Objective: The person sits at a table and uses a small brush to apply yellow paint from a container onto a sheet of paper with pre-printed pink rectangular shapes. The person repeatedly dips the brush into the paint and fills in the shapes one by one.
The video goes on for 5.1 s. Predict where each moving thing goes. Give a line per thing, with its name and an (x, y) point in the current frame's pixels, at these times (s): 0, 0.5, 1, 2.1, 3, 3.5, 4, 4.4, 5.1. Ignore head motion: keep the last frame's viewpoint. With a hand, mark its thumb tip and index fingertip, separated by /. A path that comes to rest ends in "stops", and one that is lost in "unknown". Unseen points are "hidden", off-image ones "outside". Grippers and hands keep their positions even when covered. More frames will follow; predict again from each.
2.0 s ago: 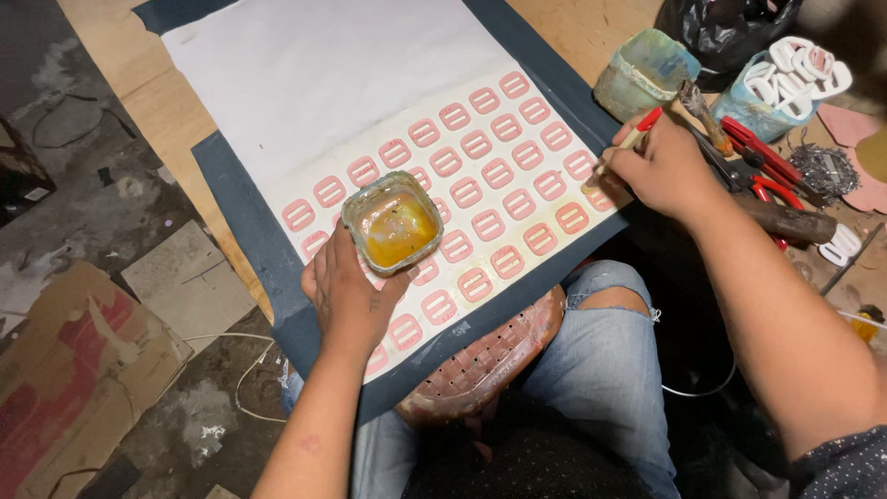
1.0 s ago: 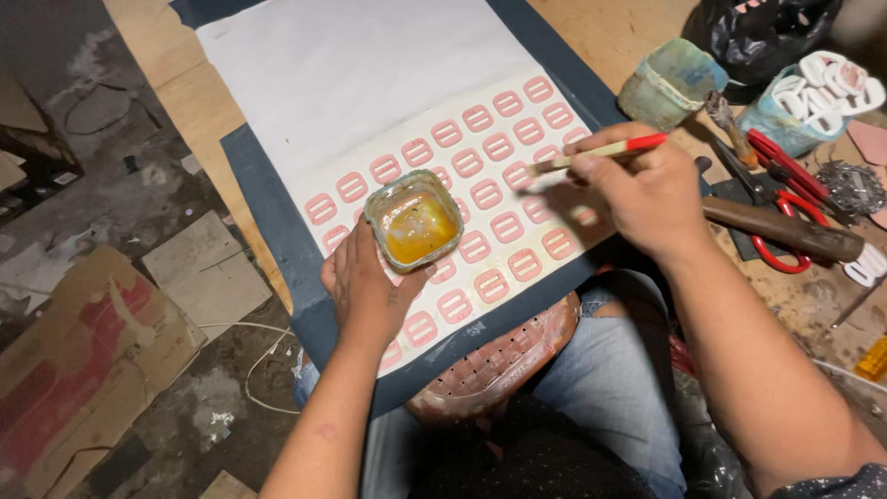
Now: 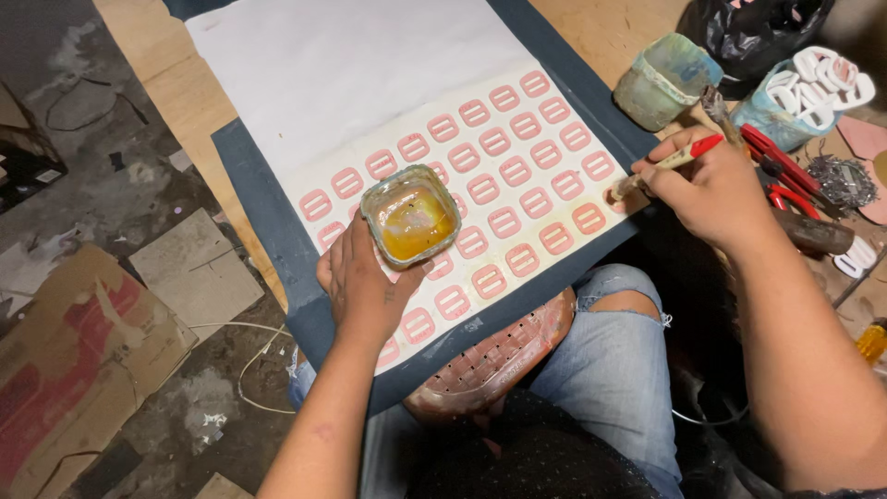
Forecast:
small paintbrush with red-tipped handle: (665, 166) (649, 154) (647, 199) (670, 189) (668, 209) (669, 194) (647, 191) (662, 200) (669, 163)
right hand: (649, 169)/(655, 160) (629, 163)/(641, 155) (639, 211)/(635, 204) (654, 199)/(658, 199) (652, 219)/(658, 208) (654, 203)/(660, 194) (634, 196)/(638, 188) (651, 204)/(652, 194) (650, 172)/(653, 170)

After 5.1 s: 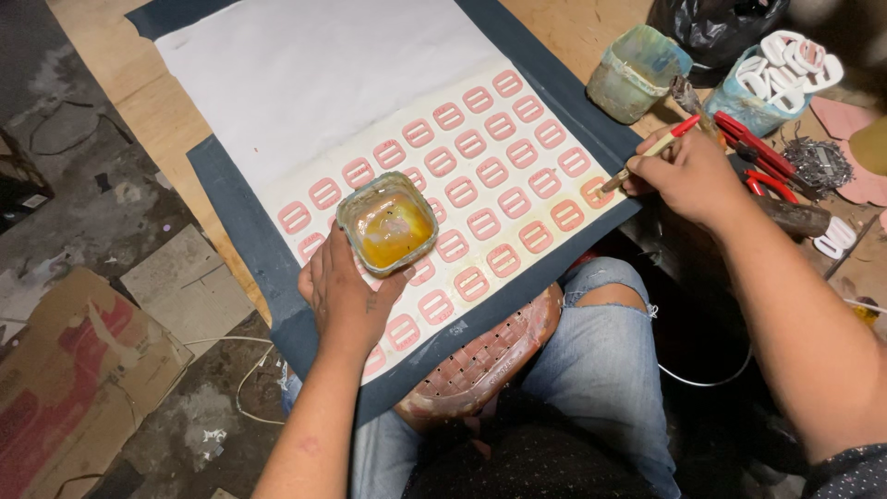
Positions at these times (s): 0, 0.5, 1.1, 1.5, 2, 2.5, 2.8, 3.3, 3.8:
small paintbrush with red-tipped handle: (649, 154) (638, 184) (633, 179) (640, 169) (645, 176) (670, 171) (627, 209) (676, 164) (658, 151)
right hand: (630, 164)/(634, 161) (626, 191)/(636, 183) (624, 182)/(635, 178) (632, 165)/(630, 171) (632, 178)/(635, 176) (658, 165)/(655, 171) (617, 201)/(626, 200) (671, 156)/(666, 160) (640, 151)/(640, 158)

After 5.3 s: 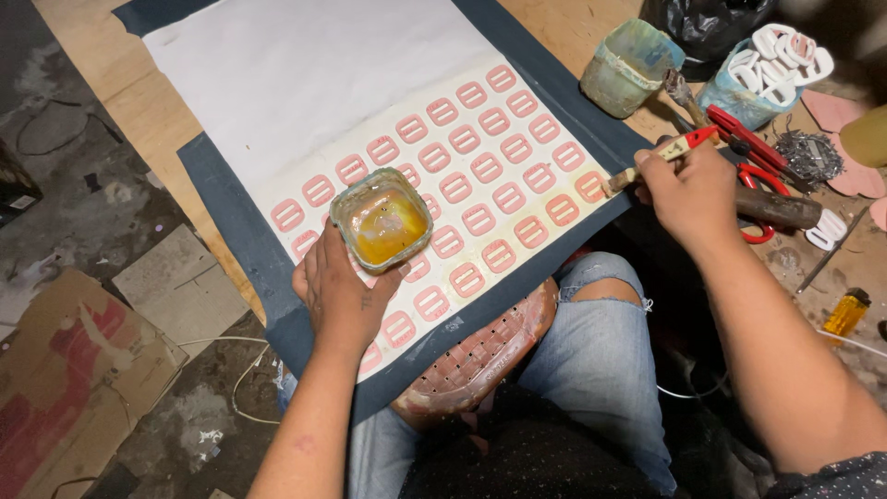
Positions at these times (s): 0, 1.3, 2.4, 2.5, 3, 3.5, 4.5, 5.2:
small paintbrush with red-tipped handle: (660, 158) (449, 217) (482, 269) (485, 263) (455, 247) (461, 305) (489, 276) (460, 304)
left hand: (405, 275)/(330, 217) (410, 271)/(348, 203) (356, 321)/(279, 297) (343, 333)/(263, 316) (331, 328)/(294, 305) (325, 328)/(297, 309) (320, 329)/(295, 313) (316, 327)/(290, 313)
right hand: (643, 155)/(655, 163) (443, 231)/(440, 207) (472, 280)/(467, 268) (475, 274)/(470, 264) (444, 260)/(449, 255) (459, 321)/(457, 305) (476, 285)/(477, 280) (456, 314)/(457, 302)

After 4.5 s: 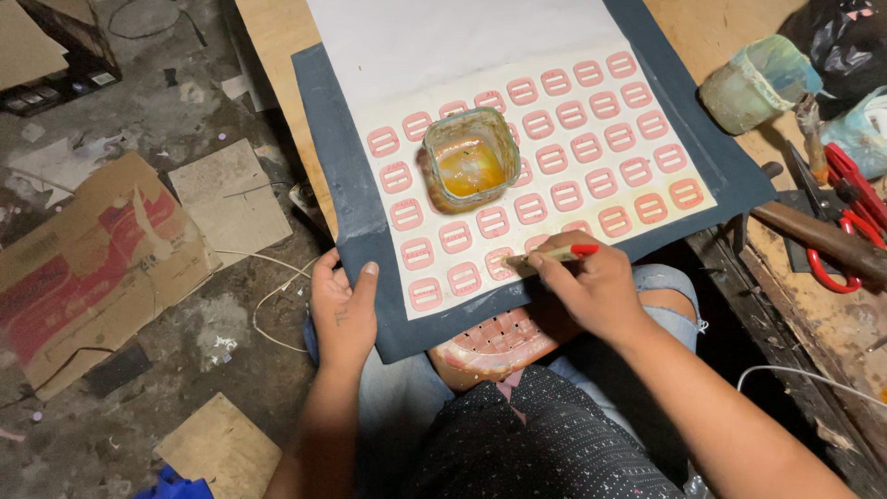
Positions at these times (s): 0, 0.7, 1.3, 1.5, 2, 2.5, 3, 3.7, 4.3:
small paintbrush with red-tipped handle: (550, 256) (517, 275) (541, 214) (560, 232) (546, 243) (539, 277) (541, 237) (544, 287) (564, 152)
right hand: (536, 261)/(537, 257) (511, 283)/(515, 272) (524, 216)/(540, 216) (542, 234)/(555, 233) (535, 249)/(536, 245) (523, 274)/(524, 270) (524, 240)/(521, 245) (534, 296)/(534, 283) (539, 163)/(546, 150)

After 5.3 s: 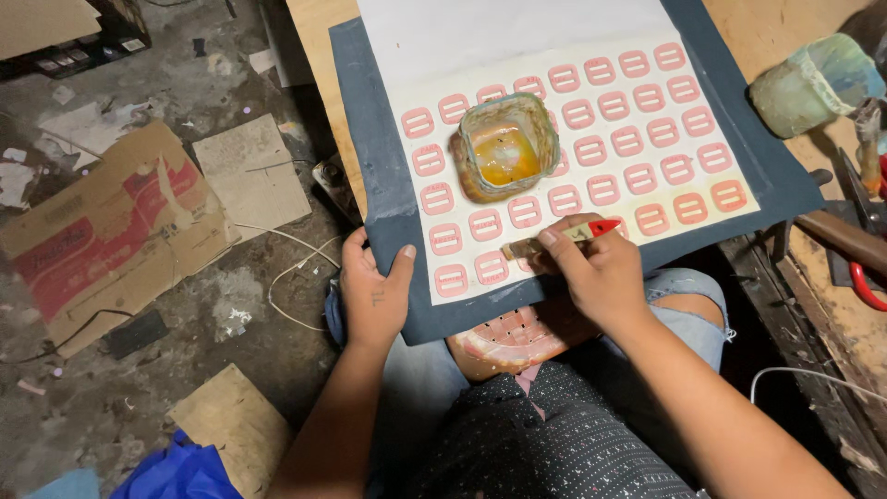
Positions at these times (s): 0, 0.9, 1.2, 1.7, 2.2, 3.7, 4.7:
small paintbrush with red-tipped handle: (560, 238) (540, 269) (563, 251) (536, 287) (586, 295) (572, 260) (571, 250)
right hand: (544, 236)/(542, 242) (527, 282)/(533, 271) (549, 265)/(547, 253) (533, 298)/(528, 279) (578, 310)/(570, 298) (553, 269)/(553, 258) (567, 267)/(563, 262)

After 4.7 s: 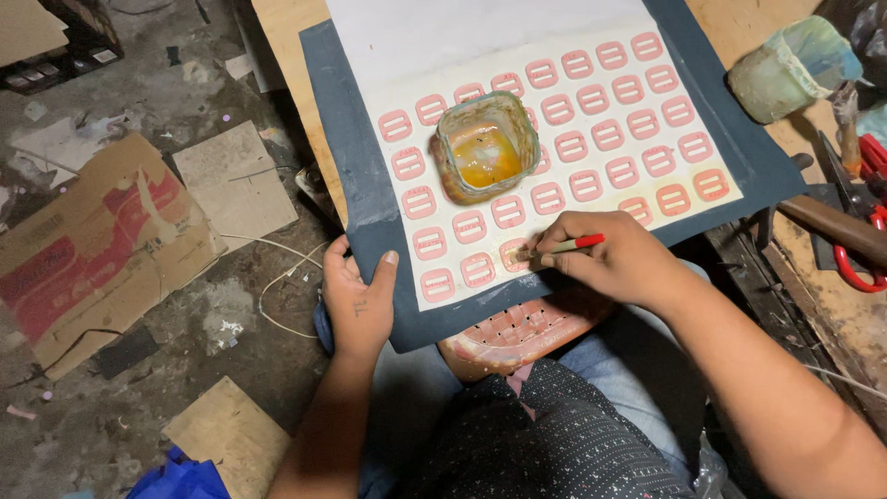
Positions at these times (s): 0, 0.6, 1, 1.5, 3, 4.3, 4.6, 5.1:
small paintbrush with red-tipped handle: (559, 247) (571, 243) (570, 235) (547, 226) (504, 252) (527, 236) (525, 239) (487, 299)
right hand: (555, 264)/(551, 259) (567, 256)/(559, 248) (555, 247)/(556, 236) (541, 243)/(530, 232) (494, 260)/(499, 252) (515, 254)/(516, 245) (513, 255)/(516, 243) (490, 305)/(480, 287)

